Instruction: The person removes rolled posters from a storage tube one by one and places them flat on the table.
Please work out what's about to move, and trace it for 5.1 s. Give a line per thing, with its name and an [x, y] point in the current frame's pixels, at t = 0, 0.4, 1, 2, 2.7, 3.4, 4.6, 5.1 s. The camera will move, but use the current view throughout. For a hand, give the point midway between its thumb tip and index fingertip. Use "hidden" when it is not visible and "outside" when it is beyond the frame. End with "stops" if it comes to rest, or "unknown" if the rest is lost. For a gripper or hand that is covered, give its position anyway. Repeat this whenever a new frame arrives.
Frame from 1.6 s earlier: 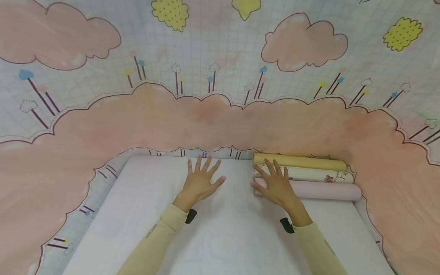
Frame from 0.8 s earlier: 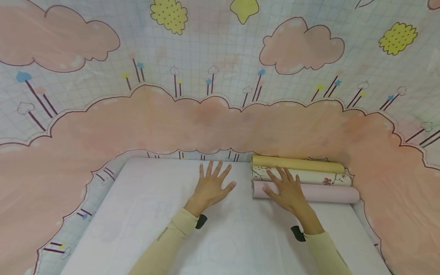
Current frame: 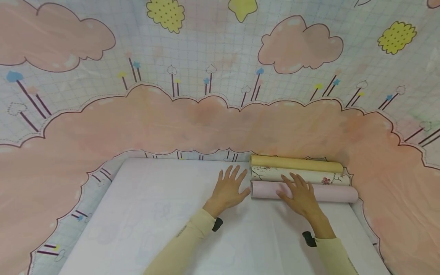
pink storage tube: [305, 192] [305, 192] [305, 192] [304, 193] [304, 195] [302, 197] [262, 198] [247, 199]
left hand: [244, 178] [251, 181] [260, 187] [261, 189] [257, 191] [249, 193] [212, 197] [201, 199]
right hand: [275, 183] [278, 185] [284, 190] [292, 192] [291, 193] [285, 197] [248, 198] [235, 198]

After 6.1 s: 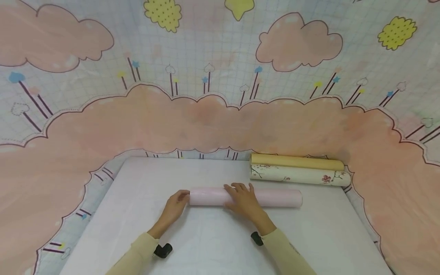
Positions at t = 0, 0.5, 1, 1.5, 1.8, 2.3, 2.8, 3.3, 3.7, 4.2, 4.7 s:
left hand: [185, 193] [186, 194] [187, 194] [187, 193] [186, 194] [187, 192] [187, 193] [186, 194] [181, 192] [182, 194] [174, 193]

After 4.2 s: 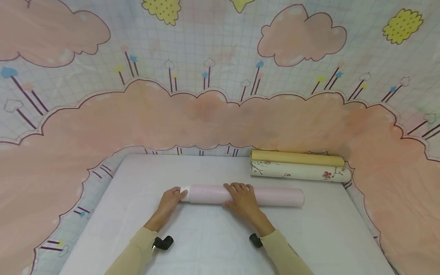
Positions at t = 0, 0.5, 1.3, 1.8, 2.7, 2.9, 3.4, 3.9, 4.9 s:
pink storage tube: [247, 196] [247, 196] [247, 196] [255, 195] [265, 194] [267, 194] [274, 195] [281, 196] [300, 194]
white-backed photo poster: [186, 194] [183, 194] [179, 194] [183, 192] [187, 191] [189, 191] [190, 191] [191, 191] [174, 184]
left hand: [182, 192] [174, 190] [162, 191] [160, 188] [159, 187] [158, 186] [154, 186] [149, 186] [128, 187]
right hand: [219, 194] [220, 194] [221, 196] [228, 194] [238, 193] [240, 193] [247, 193] [253, 194] [274, 191]

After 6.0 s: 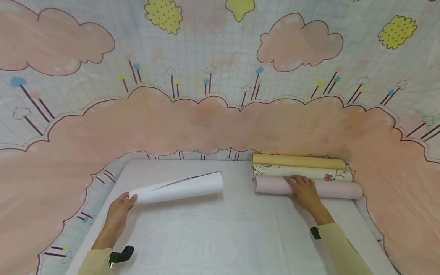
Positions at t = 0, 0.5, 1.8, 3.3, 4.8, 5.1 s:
white-backed photo poster: [178, 189] [187, 186] [220, 200] [221, 197] [225, 185] [226, 190]
left hand: [131, 193] [143, 188] [179, 183] [175, 176] [194, 181] [197, 184]
right hand: [282, 186] [277, 180] [230, 194] [243, 191] stops

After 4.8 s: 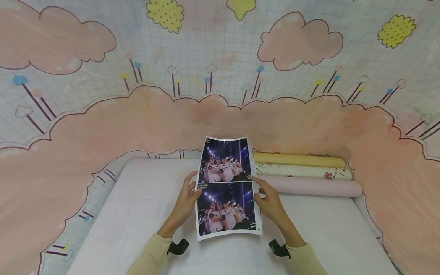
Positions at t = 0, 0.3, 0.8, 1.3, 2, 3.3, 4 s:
white-backed photo poster: [226, 183] [226, 188] [227, 195] [229, 194] [220, 196] [181, 192] [168, 189]
left hand: [195, 180] [198, 183] [198, 190] [197, 190] [189, 191] [152, 189] [138, 188]
right hand: [247, 185] [245, 187] [247, 189] [250, 188] [244, 190] [208, 187] [194, 186]

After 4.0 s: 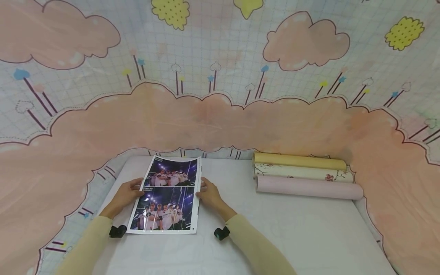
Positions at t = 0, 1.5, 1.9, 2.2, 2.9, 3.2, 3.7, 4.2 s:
left hand: [139, 186] [130, 174] [139, 175] [152, 179] [191, 184] [205, 181] [222, 174] [236, 170]
right hand: [195, 186] [195, 180] [202, 183] [214, 188] [248, 192] [265, 185] [278, 176] [277, 171]

